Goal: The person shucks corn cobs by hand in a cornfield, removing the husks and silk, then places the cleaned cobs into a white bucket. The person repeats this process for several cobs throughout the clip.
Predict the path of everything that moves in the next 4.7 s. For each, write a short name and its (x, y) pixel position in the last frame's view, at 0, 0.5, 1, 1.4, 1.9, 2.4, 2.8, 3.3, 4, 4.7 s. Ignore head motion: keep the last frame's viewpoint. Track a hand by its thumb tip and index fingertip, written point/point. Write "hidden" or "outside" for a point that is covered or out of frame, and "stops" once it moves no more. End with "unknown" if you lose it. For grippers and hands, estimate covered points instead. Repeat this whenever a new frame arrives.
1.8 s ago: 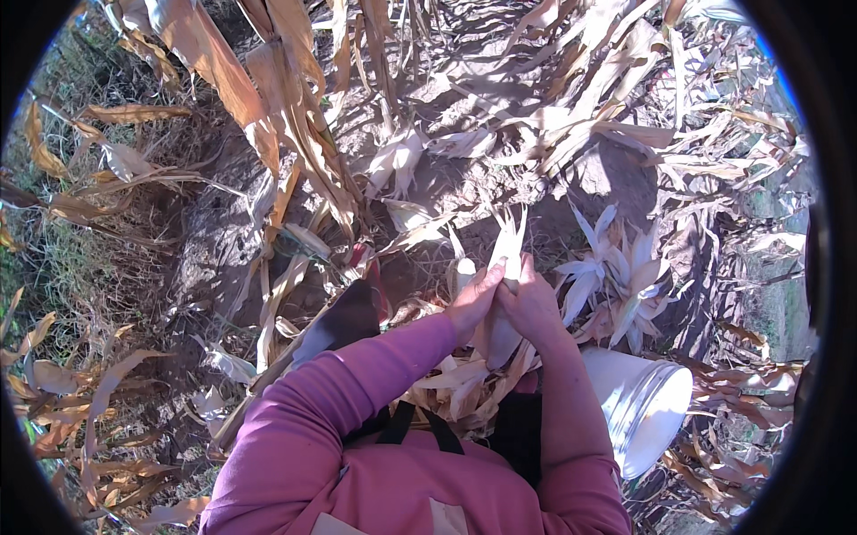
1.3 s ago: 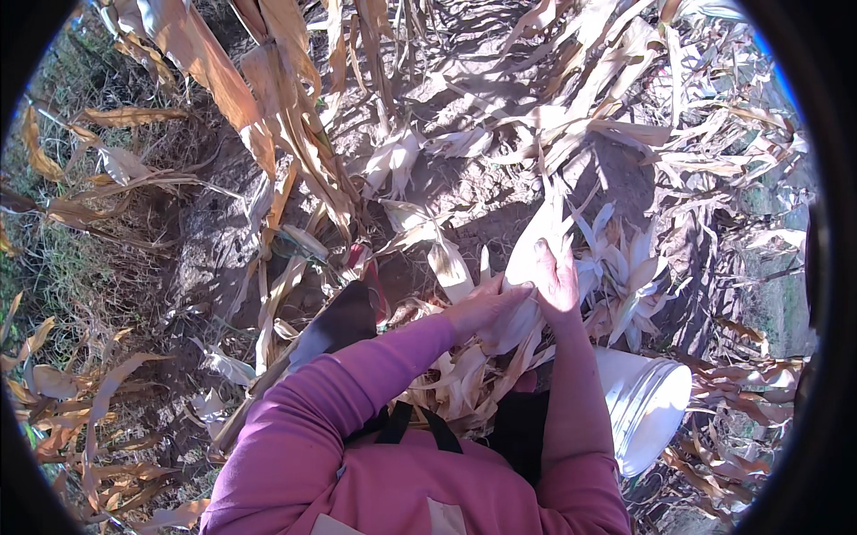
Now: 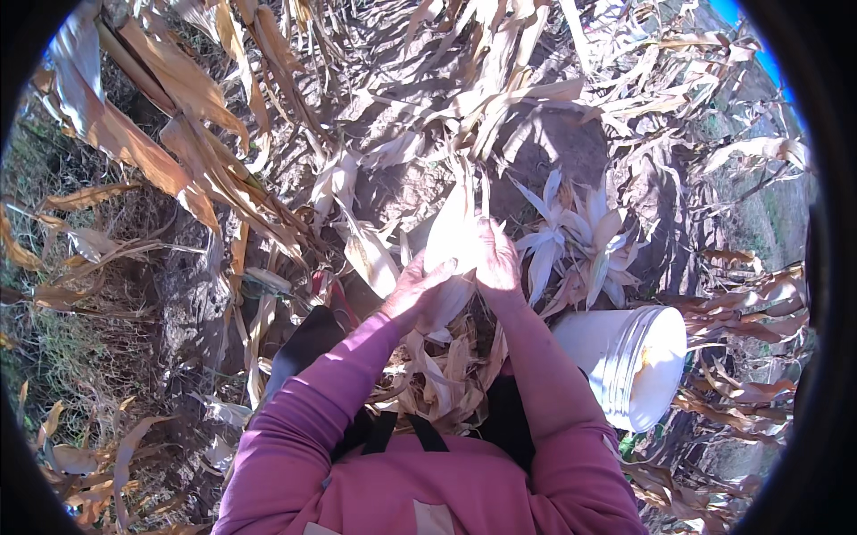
ear of corn: (454, 245) (373, 244) (337, 239) (389, 258) (408, 243) (428, 251) (504, 235) (491, 232) (405, 209) (394, 232)
left hand: (451, 261)/(455, 245) (336, 207)/(357, 207) (273, 199)/(330, 195) (358, 204)/(400, 223) (381, 223)/(394, 218) (388, 230)/(403, 227) (337, 221)/(345, 218) (458, 269)/(451, 228) (412, 229)/(422, 219) (392, 219)/(389, 199)
right hand: (486, 220)/(465, 221) (484, 238)/(459, 259) (406, 324)/(398, 325) (391, 329)/(402, 285) (401, 297)/(427, 263) (410, 270)/(431, 234) (532, 204)/(534, 199) (473, 228)/(488, 210) (443, 251)/(447, 228) (417, 290)/(422, 258)

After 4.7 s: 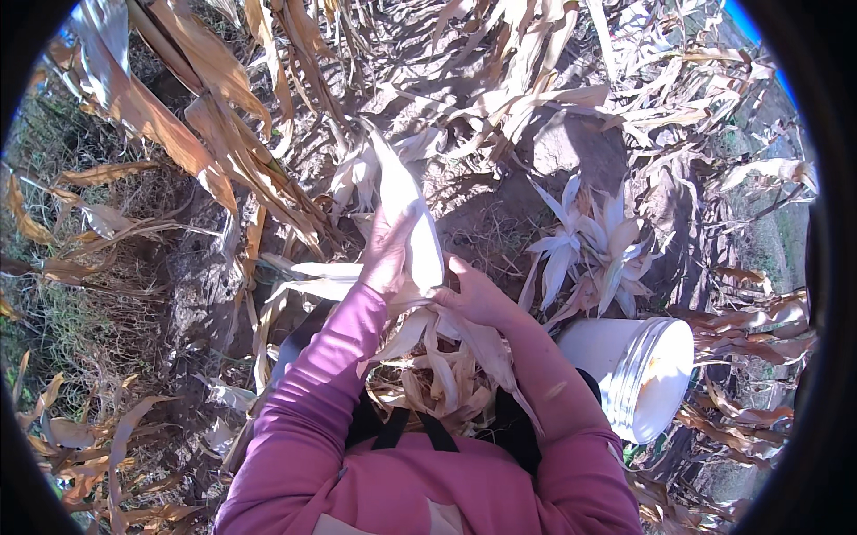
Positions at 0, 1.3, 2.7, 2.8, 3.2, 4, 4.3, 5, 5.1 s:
ear of corn: (412, 225) (458, 236) (396, 251) (400, 251) (420, 231) (424, 247) (456, 261) (461, 253) (461, 253)
left hand: (412, 211)/(409, 192) (468, 261)/(445, 217) (357, 197)/(395, 198) (368, 203)/(400, 202) (403, 203)/(406, 189) (417, 209)/(428, 200) (453, 242)/(469, 234) (474, 274)/(452, 243) (474, 269)/(454, 245)
right hand: (432, 284)/(438, 253) (480, 235)/(471, 229) (402, 312)/(409, 297) (402, 313)/(410, 298) (422, 291)/(431, 281) (451, 265)/(459, 235) (479, 239)/(481, 231) (491, 245)/(488, 246) (493, 245)/(492, 246)

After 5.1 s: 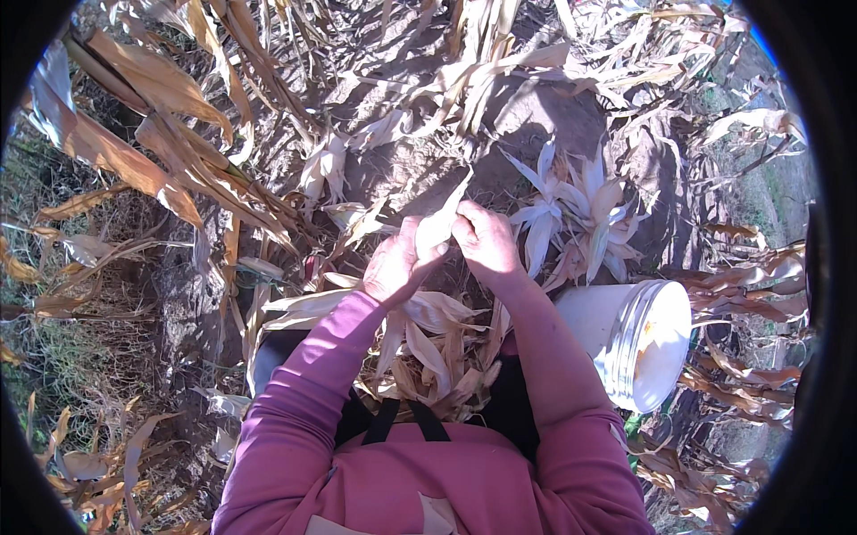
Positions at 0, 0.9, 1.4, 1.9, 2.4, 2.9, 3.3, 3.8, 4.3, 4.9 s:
ear of corn: (431, 234) (364, 226) (400, 222) (388, 238) (392, 229) (374, 236) (374, 218) (399, 224) (484, 195) (422, 217)
dry corn husk: hidden hidden hidden hidden (307, 250) (295, 266) (287, 266) (285, 243) (359, 273) (339, 272)
left hand: (445, 249)/(424, 226) (326, 188)/(345, 184) (384, 203)/(399, 188) (347, 193)/(374, 198) (328, 185)/(361, 179) (320, 196)/(345, 196) (310, 199)/(327, 201) (319, 194)/(335, 206) (344, 197)/(298, 168) (428, 252)/(421, 210)
right hand: (463, 223)/(462, 224) (440, 268)/(436, 274) (404, 271)/(418, 231) (391, 286)/(411, 231) (402, 270)/(424, 219) (384, 281)/(399, 226) (384, 254)/(379, 241) (401, 231)/(397, 211) (489, 176)/(491, 165) (443, 191)/(438, 168)

